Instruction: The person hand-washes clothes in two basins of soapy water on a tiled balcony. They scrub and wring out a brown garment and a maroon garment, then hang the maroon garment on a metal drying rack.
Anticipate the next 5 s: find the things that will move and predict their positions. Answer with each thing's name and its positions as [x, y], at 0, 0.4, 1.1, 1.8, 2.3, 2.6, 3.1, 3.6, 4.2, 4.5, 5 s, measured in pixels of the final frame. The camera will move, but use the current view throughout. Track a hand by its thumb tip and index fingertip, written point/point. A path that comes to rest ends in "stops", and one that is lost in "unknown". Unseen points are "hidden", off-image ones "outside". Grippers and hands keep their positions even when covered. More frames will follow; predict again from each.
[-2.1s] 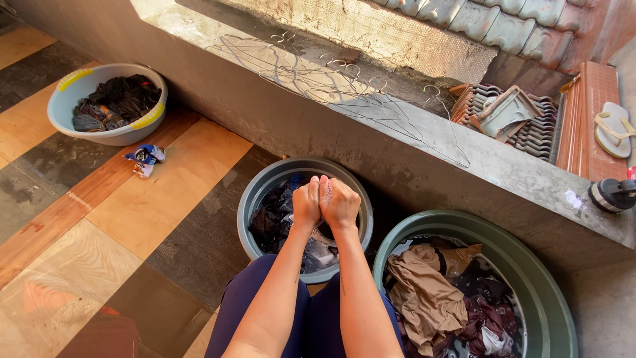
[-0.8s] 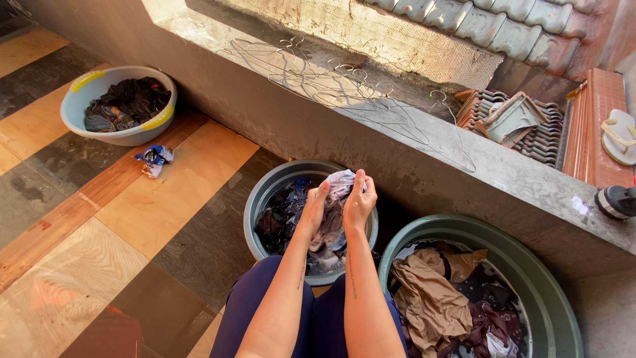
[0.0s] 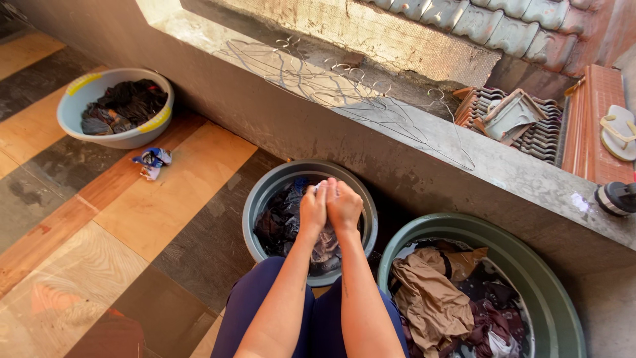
pale blue-grey garment: [326, 234] [317, 228] [326, 204] [325, 233] [322, 228] [319, 227] [341, 206] [323, 231] [331, 204] [318, 232] [324, 231]
left hand: [321, 182]/[321, 185] [290, 177]/[318, 175] [309, 181]/[314, 186] [323, 189]/[329, 194] [302, 181]/[320, 188] [307, 178]/[320, 195] [324, 184]/[329, 187] [310, 182]/[318, 186] [331, 183]/[323, 176] [306, 178]/[318, 183] [326, 185]/[316, 181]
right hand: [333, 178]/[335, 190] [307, 189]/[309, 178] [350, 171]/[344, 184] [336, 171]/[335, 187] [318, 184]/[316, 178] [311, 183]/[314, 180] [362, 173]/[360, 181] [315, 179]/[318, 181] [345, 177]/[340, 181] [303, 192]/[307, 176] [336, 174]/[336, 189]

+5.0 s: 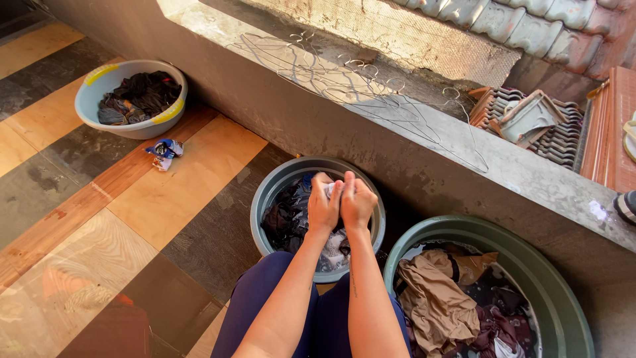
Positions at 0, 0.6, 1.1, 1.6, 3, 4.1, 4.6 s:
pale blue-grey garment: [335, 231] [327, 230] [332, 234] [327, 227] [335, 231] [328, 230] [333, 210]
left hand: [338, 185]/[329, 180] [316, 175]/[327, 187] [328, 180]/[328, 190] [313, 173]/[325, 181] [329, 179]/[338, 185] [312, 180]/[330, 186] [327, 174]/[315, 171]
right hand: [349, 174]/[349, 189] [321, 188]/[326, 175] [338, 178]/[340, 189] [319, 187]/[329, 167] [345, 175]/[342, 184] [320, 181]/[323, 184] [356, 176]/[351, 179]

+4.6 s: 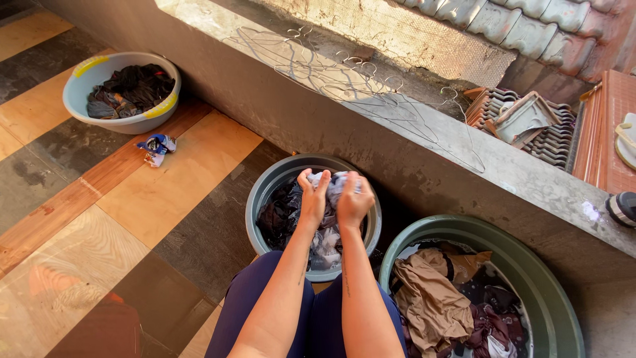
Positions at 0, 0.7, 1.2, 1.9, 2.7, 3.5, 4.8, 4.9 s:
pale blue-grey garment: [330, 209] [321, 225] [341, 195] [326, 228] [324, 218] [347, 233] [445, 301] [440, 290]
left hand: [324, 172]/[311, 169] [310, 178]/[317, 187] [336, 176]/[326, 167] [322, 176]/[326, 184] [306, 175]/[331, 176] [345, 185]/[350, 185] [457, 285]/[463, 249] [448, 290]/[459, 257]
right hand: [353, 174]/[348, 177] [317, 180]/[319, 181] [369, 171]/[365, 177] [329, 177]/[328, 177] [311, 183]/[320, 171] [358, 176]/[359, 183] [455, 266]/[481, 255] [453, 276]/[478, 267]

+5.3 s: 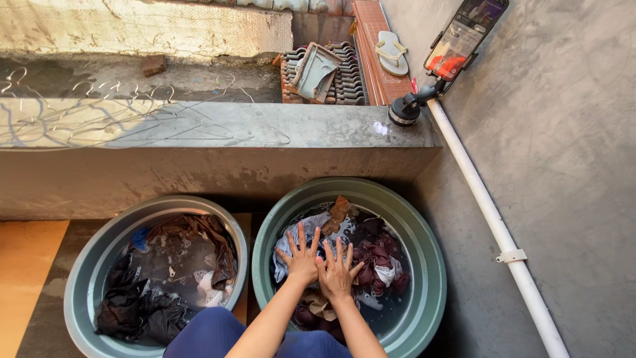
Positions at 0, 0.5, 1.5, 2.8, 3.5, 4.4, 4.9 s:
pale blue-grey garment: [300, 241] [302, 237] [303, 241] [297, 250] [295, 258] [298, 262] [301, 267]
maroon garment with white patch: [380, 266] [380, 266] [380, 266] [366, 254] [347, 244] stops
tan-brown garment: [321, 302] [320, 296] [332, 258] [308, 297] stops
left hand: [321, 259]/[318, 229] [316, 264]/[318, 233] [326, 253]/[322, 231] [322, 253]/[316, 232] [330, 254]/[320, 236] [323, 255]/[314, 236] [323, 262]/[311, 242]
right hand: [316, 259]/[326, 241] [318, 260]/[327, 245] [312, 266]/[327, 252] [333, 255]/[337, 249] [323, 260]/[326, 246] [324, 256]/[337, 246] [325, 258]/[337, 246]

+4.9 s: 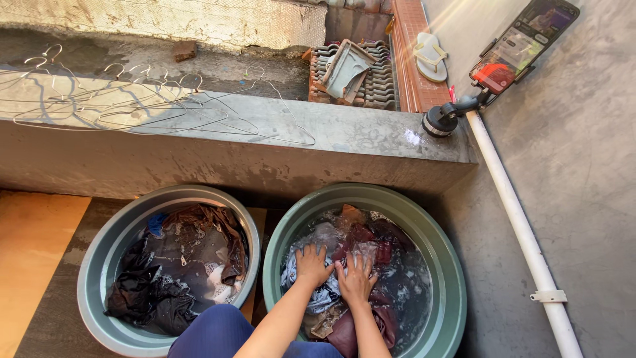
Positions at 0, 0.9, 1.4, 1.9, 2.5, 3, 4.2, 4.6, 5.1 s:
pale blue-grey garment: [310, 268] [309, 279] [300, 281] [304, 285] [307, 281] [306, 341] stops
maroon garment with white patch: [362, 249] [348, 249] [345, 258] [336, 246] [339, 258] [338, 248] [339, 229] [335, 249] [342, 248]
left hand: [333, 266]/[322, 244] [325, 257]/[319, 229] [338, 246]/[326, 228] [329, 246]/[321, 233] [333, 252]/[323, 233] [328, 229]/[333, 205] [316, 210]/[325, 192] [320, 209]/[340, 213] [337, 219]/[346, 231]
right hand: [336, 263]/[349, 251] [344, 240]/[365, 230] [338, 245]/[349, 253] [333, 246]/[346, 227] [329, 256]/[334, 253] [330, 211]/[335, 209] [330, 185]/[347, 195] [331, 193]/[339, 204] [357, 193]/[361, 206]

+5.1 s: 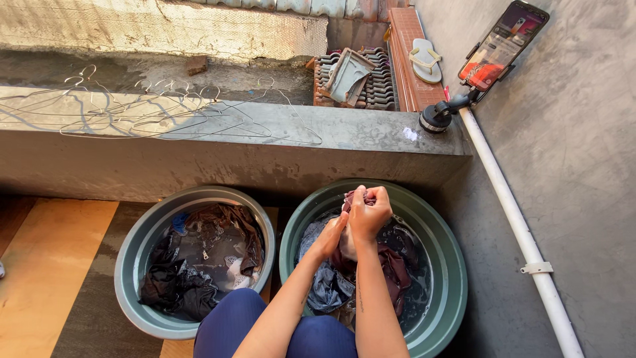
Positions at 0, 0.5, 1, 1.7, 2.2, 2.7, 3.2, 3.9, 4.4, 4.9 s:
maroon garment with white patch: [349, 237] [330, 243] [349, 237] [343, 249] [349, 240] [346, 232] [345, 252] [340, 234] [344, 252] [349, 232]
left hand: [344, 213]/[352, 225] [316, 188]/[323, 199] [357, 208]/[344, 199] [334, 193]/[345, 202] [354, 214]/[346, 212] [333, 190]/[331, 210] [342, 189]/[341, 199] [316, 201]/[341, 199] [341, 202]/[344, 209] [340, 202]/[343, 209]
right hand: [360, 187]/[364, 199] [322, 214]/[323, 198] [362, 190]/[362, 199] [340, 196]/[342, 192] [368, 185]/[363, 195] [352, 209]/[360, 189] [349, 200]/[350, 203] [311, 211]/[322, 194] [350, 198]/[351, 207] [359, 197]/[365, 193]

